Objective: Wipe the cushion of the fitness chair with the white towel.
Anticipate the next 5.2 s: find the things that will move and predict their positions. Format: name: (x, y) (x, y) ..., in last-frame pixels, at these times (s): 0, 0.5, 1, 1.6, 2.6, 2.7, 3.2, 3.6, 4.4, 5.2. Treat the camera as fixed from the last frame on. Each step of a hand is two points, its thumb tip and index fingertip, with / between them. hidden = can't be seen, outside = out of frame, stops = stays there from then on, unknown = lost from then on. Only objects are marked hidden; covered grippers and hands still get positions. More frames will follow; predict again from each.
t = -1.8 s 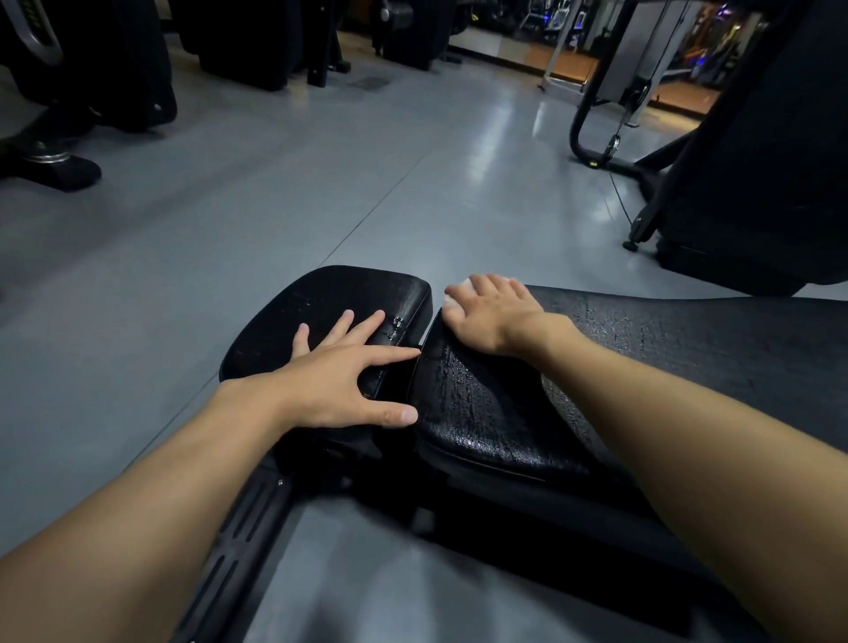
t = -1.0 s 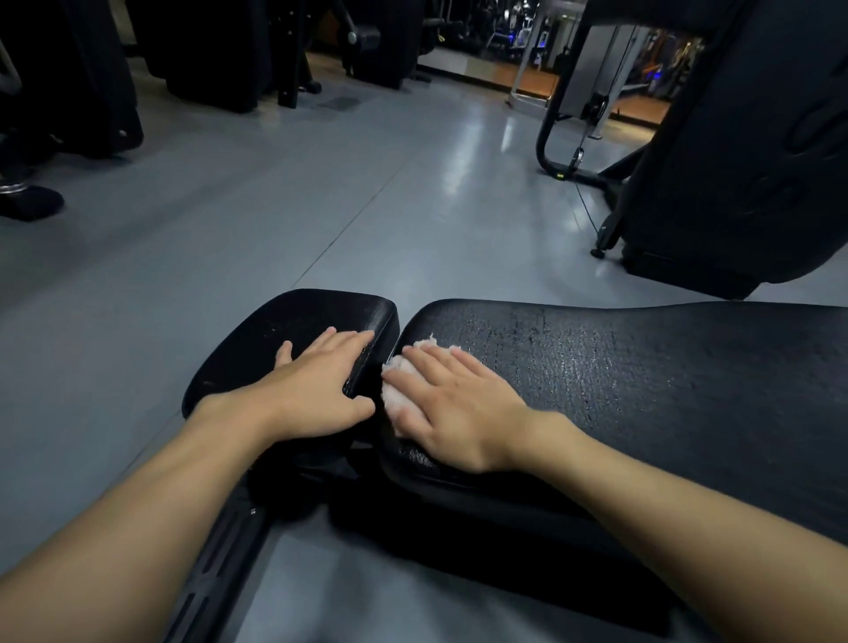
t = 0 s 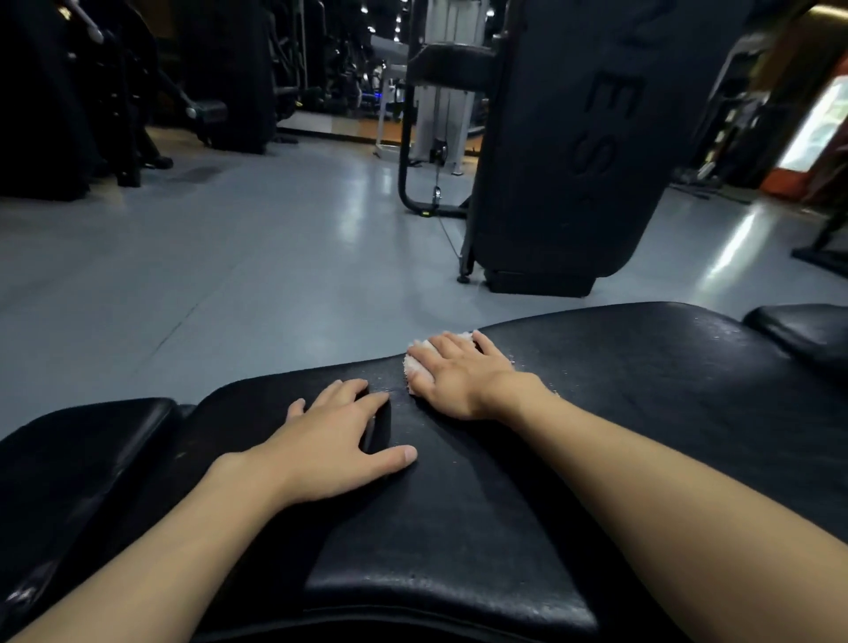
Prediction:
white towel: (427, 357) (584, 318) (690, 322) (640, 346) (287, 398) (280, 405) (187, 427) (257, 436) (637, 355) (683, 398)
left hand: (416, 450)/(387, 387) (638, 433)/(582, 359) (657, 434)/(577, 353) (524, 457)/(493, 386) (185, 553)/(183, 473) (173, 560)/(173, 477) (180, 558)/(146, 432) (248, 537)/(238, 427) (611, 465)/(569, 387) (537, 497)/(509, 412)
right hand: (409, 365)/(409, 346) (574, 320)/(566, 308) (687, 326)/(683, 311) (622, 355)/(620, 334) (259, 421)/(273, 386) (254, 418)/(267, 383) (154, 458)/(179, 422) (235, 460)/(243, 410) (627, 359)/(619, 332) (664, 411)/(654, 374)

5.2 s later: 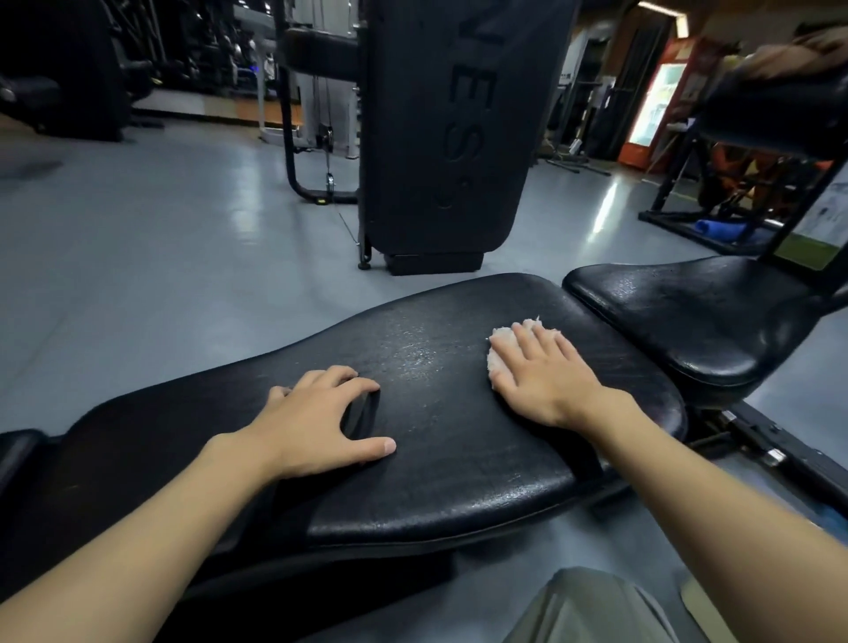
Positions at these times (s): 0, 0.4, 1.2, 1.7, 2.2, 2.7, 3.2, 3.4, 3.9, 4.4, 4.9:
white towel: (511, 349) (329, 393) (14, 510) (250, 452) (490, 368) (610, 366) (442, 408) (318, 441) (53, 548) (217, 529) (415, 485)
left hand: (397, 441)/(380, 380) (241, 511)/(239, 435) (30, 641)/outside (214, 526)/(203, 453) (448, 442)/(429, 382) (508, 425)/(489, 371) (339, 452)/(349, 404) (234, 482)/(256, 433) (18, 530)/(50, 507) (179, 469)/(210, 465) (381, 412)/(400, 409)
right hand: (496, 360)/(494, 333) (313, 414)/(318, 377) outside (242, 474)/(230, 428) (488, 378)/(472, 347) (607, 373)/(597, 343) (432, 439)/(428, 391) (295, 493)/(307, 426) outside/(44, 536) (227, 582)/(213, 517) (419, 521)/(406, 462)

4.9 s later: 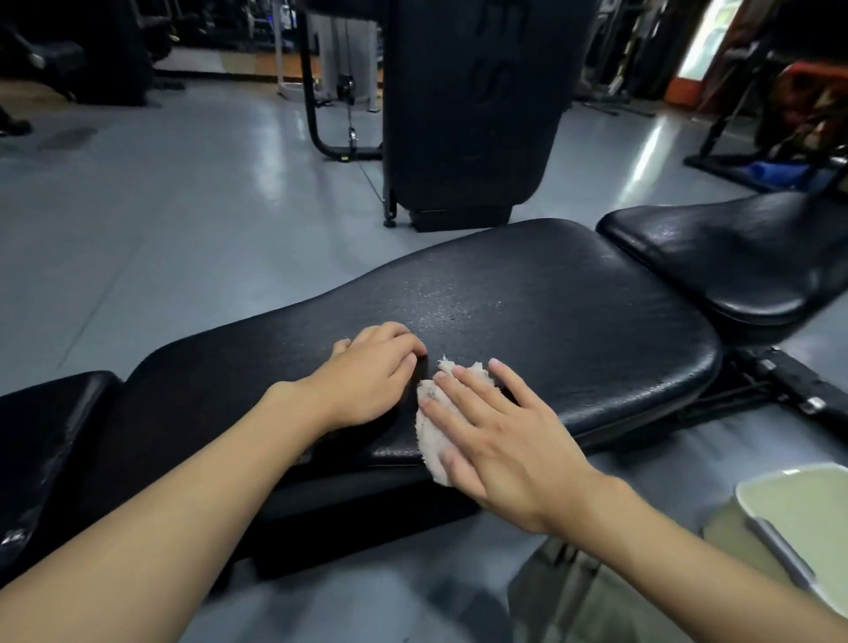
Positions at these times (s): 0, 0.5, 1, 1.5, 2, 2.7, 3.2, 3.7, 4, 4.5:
white towel: (444, 418) (648, 359) (669, 336) (637, 388) (484, 441) (277, 473) (205, 486) (357, 448) (400, 447) (622, 378)
left hand: (410, 352)/(428, 350) (553, 363)/(563, 337) (561, 365)/(564, 334) (466, 385)/(495, 351) (393, 405)/(427, 369) (231, 422)/(278, 392) (166, 447)/(208, 424) (267, 464)/(296, 411) (352, 442)/(386, 399) (559, 416)/(583, 366)
right hand: (448, 448)/(434, 398) (647, 373)/(640, 339) (682, 323)/(682, 316) (618, 398)/(693, 390) (448, 442)/(528, 453) (231, 471)/(317, 456) (165, 491)/(245, 464) (343, 443)/(424, 451) (389, 432)/(472, 440) (600, 350)/(680, 342)

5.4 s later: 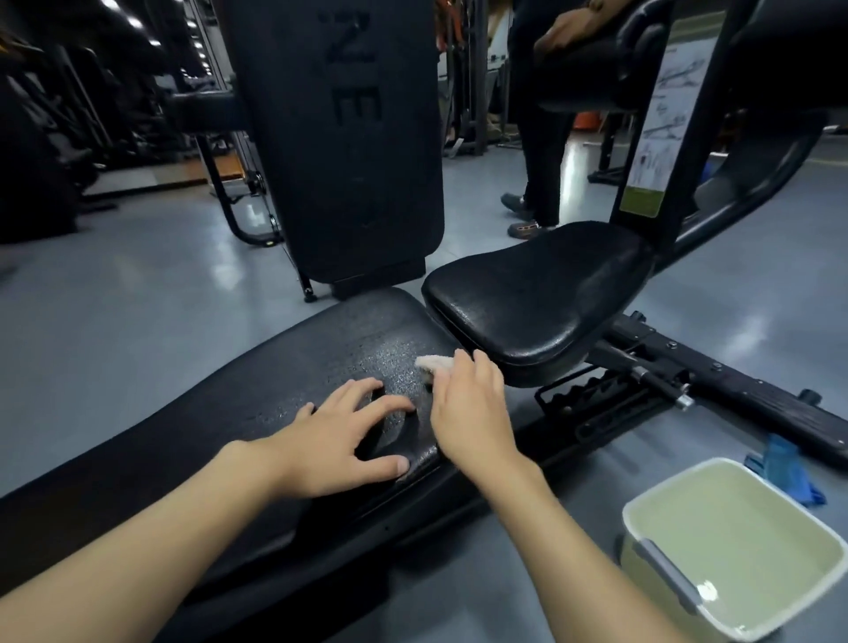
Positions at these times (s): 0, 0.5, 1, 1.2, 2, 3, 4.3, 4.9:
white towel: (435, 365) (412, 368) (419, 368) (407, 315) (433, 356) (398, 313) (393, 305) (406, 324)
left hand: (407, 462)/(414, 404) (410, 461)/(381, 383) (421, 375)/(418, 361) (368, 341)/(383, 325) (412, 416)/(403, 358) (398, 382)/(372, 328) stops
right hand: (443, 368)/(440, 360) (414, 381)/(423, 382) (440, 370)/(420, 363) (440, 342)/(409, 331) (440, 366)/(435, 347) (386, 335)/(390, 326) (396, 312)/(408, 324) (402, 327)/(411, 327)

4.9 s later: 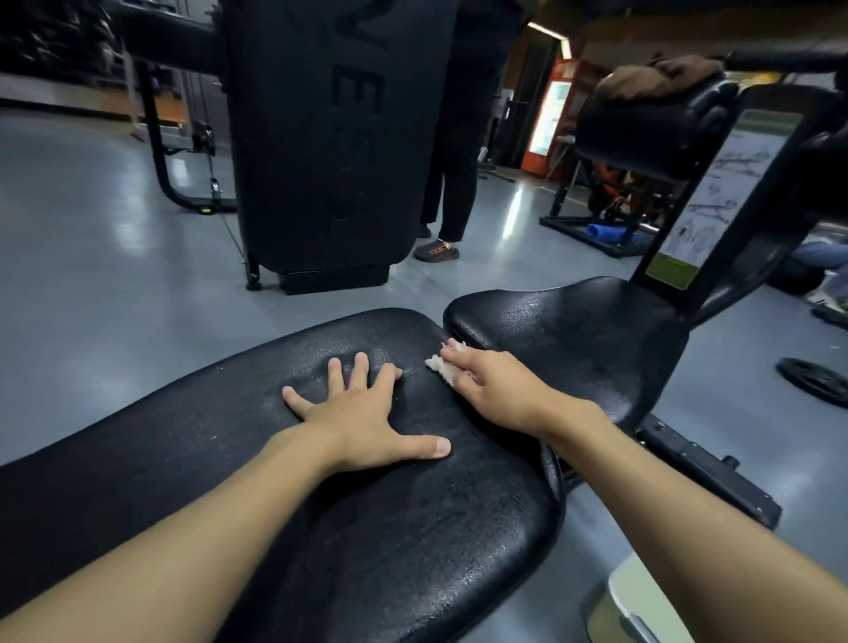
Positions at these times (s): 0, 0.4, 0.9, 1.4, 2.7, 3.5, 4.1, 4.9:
white towel: (444, 365) (441, 323) (369, 321) (353, 317) (217, 375) (25, 454) outside (238, 353)
left hand: (450, 448)/(398, 368) (416, 429)/(386, 351) (357, 406)/(328, 344) (326, 408)/(312, 344) outside/(24, 470) outside outside (225, 447)/(233, 395)
right hand: (445, 369)/(444, 367) (441, 320)/(441, 318) (365, 318)/(367, 316) (337, 309)/(341, 315) (68, 409)/(137, 419) outside outside (210, 358)/(244, 364)

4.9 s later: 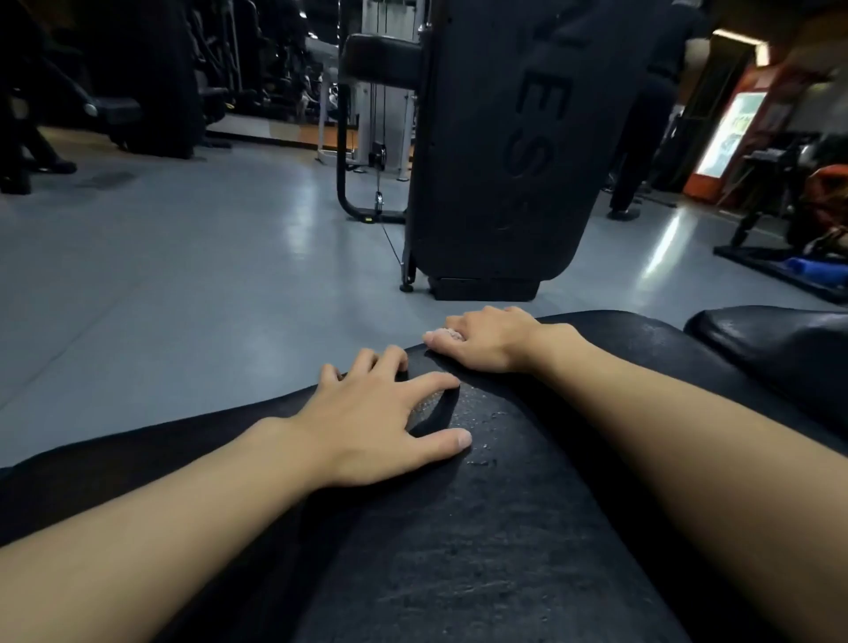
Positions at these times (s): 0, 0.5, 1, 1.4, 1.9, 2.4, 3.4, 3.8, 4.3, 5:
white towel: (452, 335) (609, 311) (471, 335) (307, 390) (93, 447) outside outside outside outside outside
left hand: (469, 431)/(459, 376) (579, 410)/(557, 359) (446, 464)/(442, 394) (90, 576)/(149, 469) outside outside outside outside outside outside
right hand: (428, 335)/(453, 349) (594, 306)/(599, 318) (449, 331)/(460, 333) (148, 414)/(191, 418) outside outside outside outside outside outside

